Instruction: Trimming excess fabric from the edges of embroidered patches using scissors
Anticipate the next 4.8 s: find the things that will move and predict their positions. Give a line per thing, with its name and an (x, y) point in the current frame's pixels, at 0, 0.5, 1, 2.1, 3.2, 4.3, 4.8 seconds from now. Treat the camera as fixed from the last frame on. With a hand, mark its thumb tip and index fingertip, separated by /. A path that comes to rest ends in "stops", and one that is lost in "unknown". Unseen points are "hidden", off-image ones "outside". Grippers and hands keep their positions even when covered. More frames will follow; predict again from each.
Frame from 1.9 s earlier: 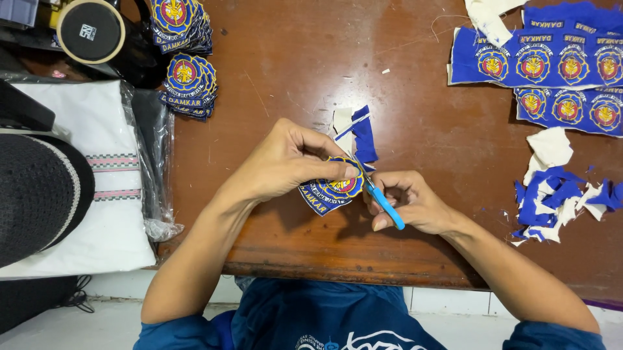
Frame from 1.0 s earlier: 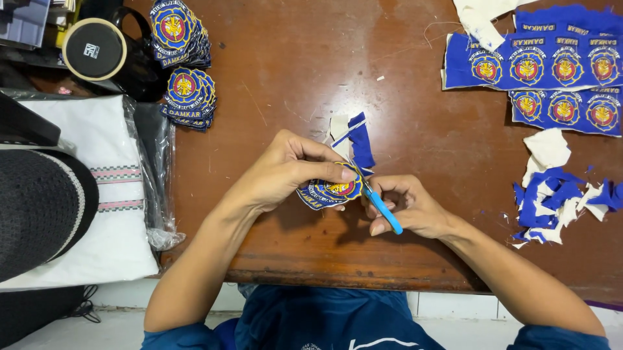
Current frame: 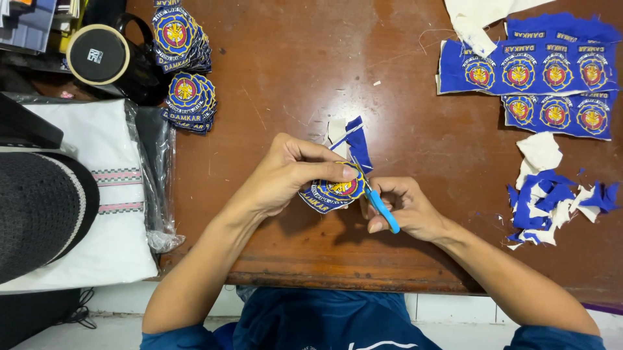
left hand: (353, 174)/(352, 166) (356, 175)/(354, 166) (356, 177)/(355, 168) (359, 177)/(357, 168) (354, 163)/(358, 154) (348, 171)/(350, 164) (348, 175)/(352, 168)

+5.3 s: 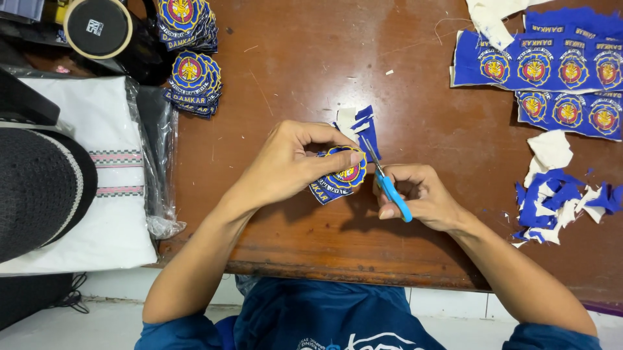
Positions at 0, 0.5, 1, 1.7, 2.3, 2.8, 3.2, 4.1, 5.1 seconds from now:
blue-handled scissors: (386, 181) (405, 147) (399, 152) (408, 149) (423, 140) (423, 140) (423, 140) (418, 148) (423, 143)
blue embroidered DAMKAR patch: (339, 174) (340, 143) (339, 134) (353, 159) (375, 157) (368, 155) (367, 155) (378, 150) (381, 151)
left hand: (360, 160)/(364, 152) (355, 142)/(355, 102) (355, 138)/(356, 117) (360, 153)/(363, 146) (393, 155)/(385, 142) (469, 337)/(452, 337) (379, 243)/(374, 234) (393, 155)/(393, 147) (391, 150)/(389, 146)
right hand: (373, 216)/(384, 206) (381, 167)/(397, 176) (377, 171)/(400, 169) (382, 168)/(406, 172) (392, 156)/(418, 166) (389, 158)/(418, 168) (391, 159)/(419, 168) (391, 161)/(415, 172) (393, 154)/(418, 166)

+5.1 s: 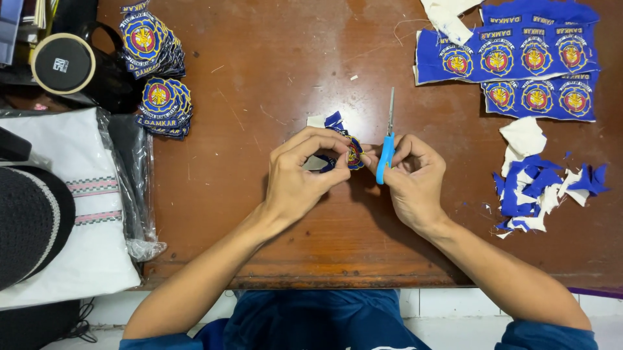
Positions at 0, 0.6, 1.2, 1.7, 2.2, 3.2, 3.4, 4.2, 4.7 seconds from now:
blue-handled scissors: (388, 143) (409, 122) (395, 134) (394, 133) (359, 163) (357, 162) (360, 160) (358, 161) (394, 132)
blue embroidered DAMKAR patch: (346, 155) (355, 135) (346, 154) (346, 156) (321, 136) (327, 136) (328, 137) (326, 136) (358, 145)
left hand: (352, 154)/(348, 150) (304, 132)/(295, 93) (333, 143)/(338, 138) (338, 143)/(343, 143) (310, 121)/(314, 119) (314, 120)/(319, 117) (315, 120)/(319, 117) (311, 117)/(317, 115) (325, 125)/(329, 122)
right hand: (360, 156)/(386, 167) (379, 138)/(406, 149) (367, 152)/(394, 160) (368, 150)/(395, 159) (349, 186)/(366, 191) (372, 168)/(359, 202) (378, 165)/(360, 201) (372, 170)/(366, 202) (369, 148)/(392, 163)

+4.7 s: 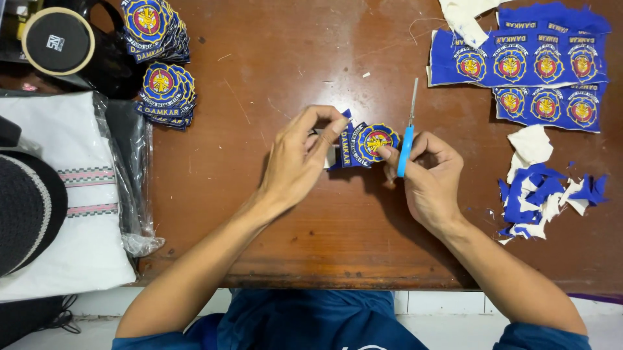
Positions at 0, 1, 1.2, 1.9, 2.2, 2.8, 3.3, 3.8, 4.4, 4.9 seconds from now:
blue-handled scissors: (409, 134) (399, 146) (397, 148) (416, 136) (376, 171) (374, 169) (371, 166) (409, 132) (400, 138) (412, 133)
blue embroidered DAMKAR patch: (370, 145) (368, 158) (367, 160) (357, 143) (350, 136) (352, 140) (351, 136) (372, 151) (368, 156) (370, 157)
left hand: (341, 123)/(344, 121) (357, 153)/(363, 146) (355, 151)/(360, 147) (349, 138)/(348, 129) (338, 132)/(338, 121) (338, 136)/(339, 126) (335, 135)/(336, 128) (353, 144)/(356, 138) (360, 153)/(356, 119) (357, 146)/(357, 129)
right hand: (382, 149)/(404, 166) (372, 160)/(397, 173) (369, 161)/(395, 173) (383, 161)/(405, 168) (372, 200)/(380, 201) (378, 191)/(379, 200) (373, 190)/(377, 197) (377, 153)/(404, 167) (375, 156)/(401, 169) (380, 151)/(407, 164)

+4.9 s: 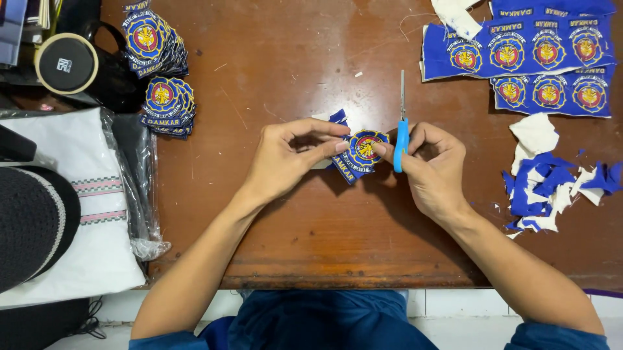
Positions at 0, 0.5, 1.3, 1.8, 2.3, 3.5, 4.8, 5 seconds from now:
blue-handled scissors: (403, 127) (407, 126) (418, 125) (386, 140) (375, 160) (360, 175) (362, 169) (360, 169)
blue embroidered DAMKAR patch: (361, 154) (364, 145) (369, 138) (327, 136) (297, 131) (309, 141) (307, 128) (309, 131)
left hand: (347, 144)/(345, 127) (310, 107)/(317, 98) (342, 144)/(340, 124) (323, 129)/(323, 123) (308, 125)/(305, 95) (324, 138)/(319, 117) (327, 149)/(321, 99) (331, 150)/(325, 101)
right hand: (372, 147)/(400, 159) (379, 145)/(408, 159) (386, 140)/(413, 159) (365, 171)/(387, 163) (370, 199)/(391, 191) (353, 208)/(363, 199) (358, 201)/(367, 194) (356, 201)/(366, 195)

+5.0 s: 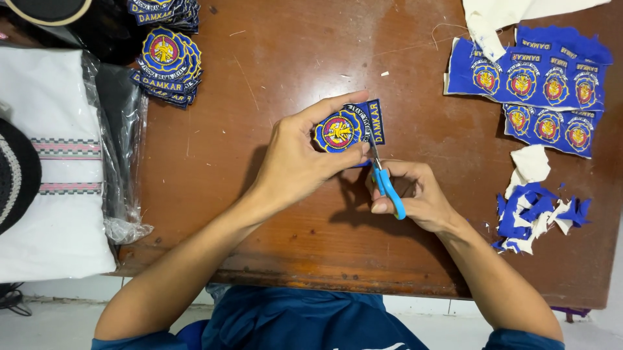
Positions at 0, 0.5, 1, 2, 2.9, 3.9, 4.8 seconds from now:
blue-handled scissors: (381, 175) (383, 177) (382, 177) (381, 176) (383, 176) (381, 177) (434, 148)
blue embroidered DAMKAR patch: (348, 128) (348, 131) (348, 130) (348, 129) (351, 130) (351, 130) (355, 139)
left hand: (368, 153)/(370, 100) (368, 158)/(370, 102) (369, 155)/(371, 101) (369, 155)/(371, 102) (370, 156)/(374, 100) (370, 155)/(373, 100) (369, 137)/(360, 116)
right hand: (373, 208)/(381, 201) (376, 209)/(380, 201) (375, 211)/(378, 200) (375, 208)/(384, 205) (377, 207)/(381, 203) (371, 207)/(379, 202) (394, 171)/(408, 157)

